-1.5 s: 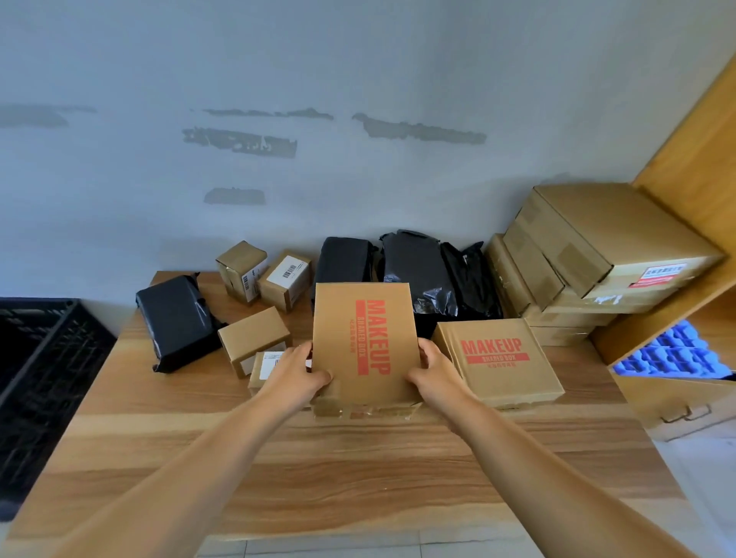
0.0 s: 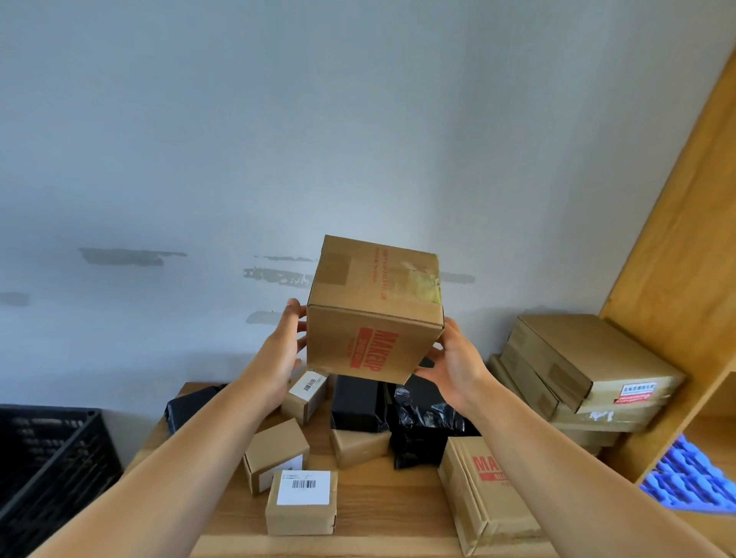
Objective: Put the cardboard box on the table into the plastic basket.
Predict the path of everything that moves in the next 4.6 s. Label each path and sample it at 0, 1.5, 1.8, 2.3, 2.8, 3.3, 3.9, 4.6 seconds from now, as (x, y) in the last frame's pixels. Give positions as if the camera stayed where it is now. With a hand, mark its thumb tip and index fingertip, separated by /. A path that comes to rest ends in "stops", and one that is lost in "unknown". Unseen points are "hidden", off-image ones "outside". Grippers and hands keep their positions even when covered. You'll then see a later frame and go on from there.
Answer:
cardboard box with red MAKEUP print: (375, 308) (366, 315) (361, 322) (359, 329) (233, 380) outside outside outside
left hand: (290, 298)/(320, 309) (299, 292)/(290, 285) (304, 305)/(287, 259) (299, 334)/(286, 307) (146, 424)/(134, 388) outside outside outside
right hand: (424, 324)/(416, 321) (410, 342)/(413, 314) (412, 344)/(420, 304) (419, 301)/(432, 302) (301, 369)/(298, 342) outside outside outside

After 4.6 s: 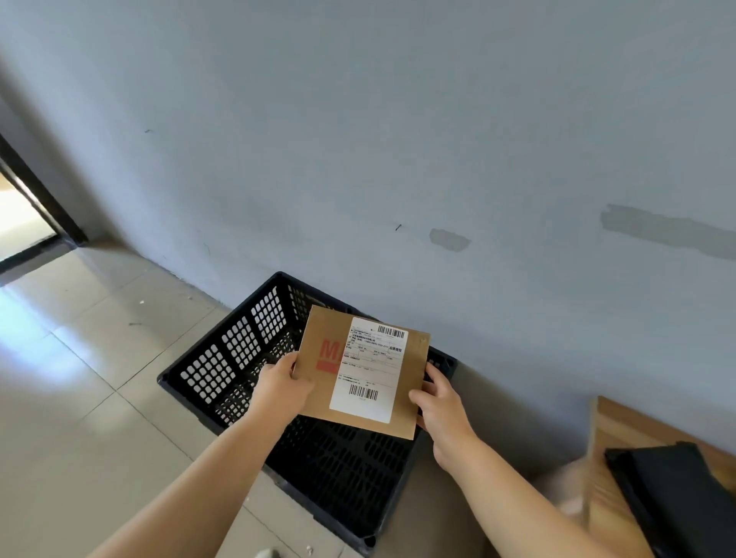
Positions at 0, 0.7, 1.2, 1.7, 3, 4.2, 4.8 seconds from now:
cardboard box with red MAKEUP print: (361, 372) (362, 355) (372, 368) (372, 370) (372, 342) hidden hidden
left hand: (305, 376)/(306, 350) (332, 363)/(341, 343) (350, 385)/(354, 360) (343, 394)/(357, 367) (387, 359)/(397, 353) unknown
right hand: (412, 394)/(419, 361) (389, 390)/(412, 380) (386, 391)/(409, 387) (377, 399)/(398, 388) (418, 393)/(422, 374) unknown

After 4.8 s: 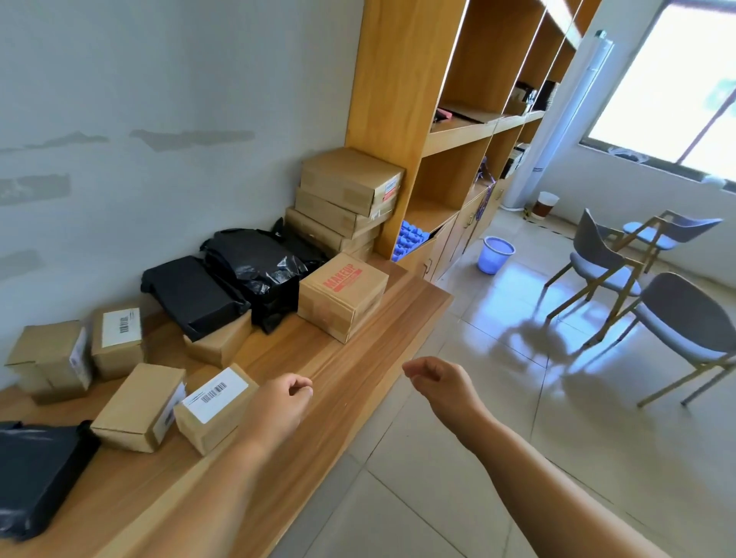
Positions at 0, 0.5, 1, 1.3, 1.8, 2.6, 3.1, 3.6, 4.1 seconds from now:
cardboard box with red MAKEUP print: (343, 296) (343, 296) (343, 296) (342, 290) (330, 305) (286, 255) (271, 169) (278, 169) (281, 166)
left hand: (307, 384)/(314, 382) (320, 322)/(325, 322) (340, 297)/(335, 299) (346, 302)/(324, 300) (334, 315)/(313, 312) (286, 279)/(266, 261) (254, 196)/(248, 179) (253, 180)/(226, 139) (237, 132)/(223, 146)
right hand: (416, 376)/(402, 366) (399, 301)/(388, 294) (387, 269)/(376, 265) (378, 270)/(363, 260) (368, 289)/(357, 285) (345, 242)/(331, 222) (343, 181)/(334, 149) (347, 147)/(333, 132) (359, 137)/(339, 149)

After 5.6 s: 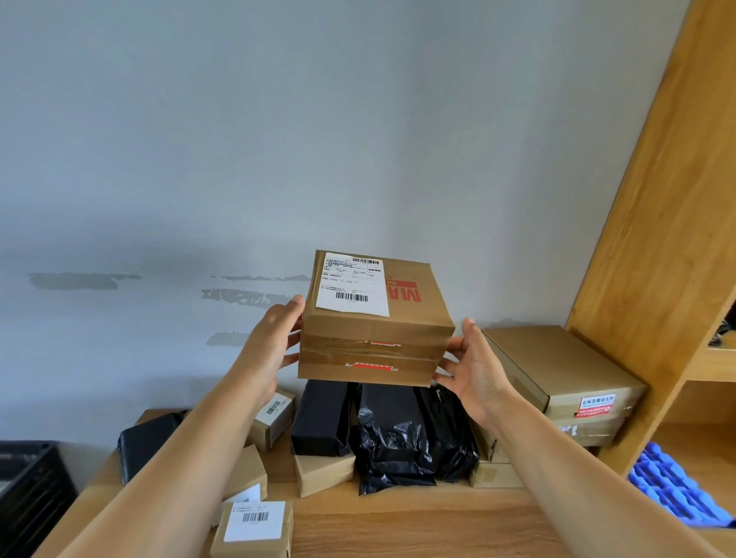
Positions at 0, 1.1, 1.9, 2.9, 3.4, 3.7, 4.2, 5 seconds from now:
cardboard box with red MAKEUP print: (374, 319) (334, 309) (127, 396) outside outside outside outside outside
left hand: (304, 296)/(308, 312) (266, 355)/(251, 314) (25, 500)/outside unknown
right hand: (458, 321)/(435, 345) (376, 366)/(378, 349) (169, 409)/(188, 389) outside outside outside outside outside

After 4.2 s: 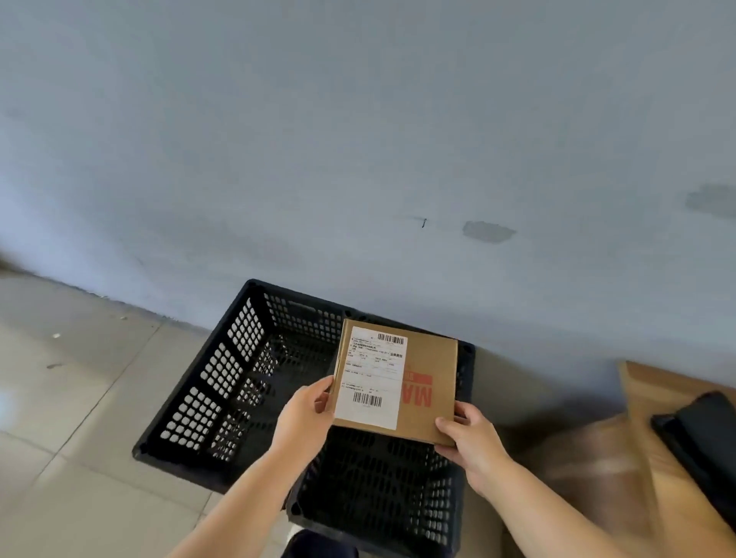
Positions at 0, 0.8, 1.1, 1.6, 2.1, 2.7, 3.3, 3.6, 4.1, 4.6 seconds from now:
left hand: (332, 402)/(332, 371) (339, 374)/(350, 348) (345, 374)/(355, 352) (340, 392)/(355, 369) (370, 363)/(379, 352) (479, 404)/(495, 396) outside outside outside outside
right hand: (435, 421)/(440, 405) (415, 406)/(424, 389) (414, 401)/(423, 385) (415, 398)/(424, 383) (434, 400)/(435, 386) (581, 486)/(574, 459) outside outside unknown

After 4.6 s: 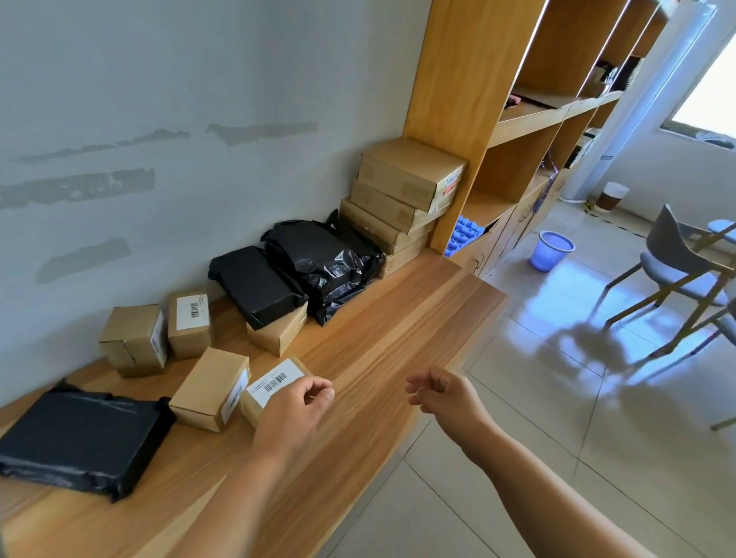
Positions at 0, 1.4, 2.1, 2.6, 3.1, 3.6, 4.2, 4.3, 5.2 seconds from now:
flat square cardboard box with red and white sticker: (412, 173) (412, 173) (420, 172) (414, 174) (393, 183) (374, 148) (354, 101) (358, 101) (358, 108)
left hand: (330, 386)/(334, 385) (377, 243)/(382, 240) (436, 175)/(410, 192) (415, 181)/(391, 195) (391, 182)/(384, 189) (368, 120)/(357, 147) (354, 157)/(356, 113) (348, 160)/(355, 112) (338, 120)/(339, 112)
right hand: (424, 395)/(406, 381) (419, 223)/(409, 218) (469, 188)/(463, 179) (468, 176)/(462, 166) (443, 163)/(437, 166) (433, 115)/(431, 124) (425, 130)/(418, 104) (426, 115)/(420, 100) (440, 86)/(410, 98)

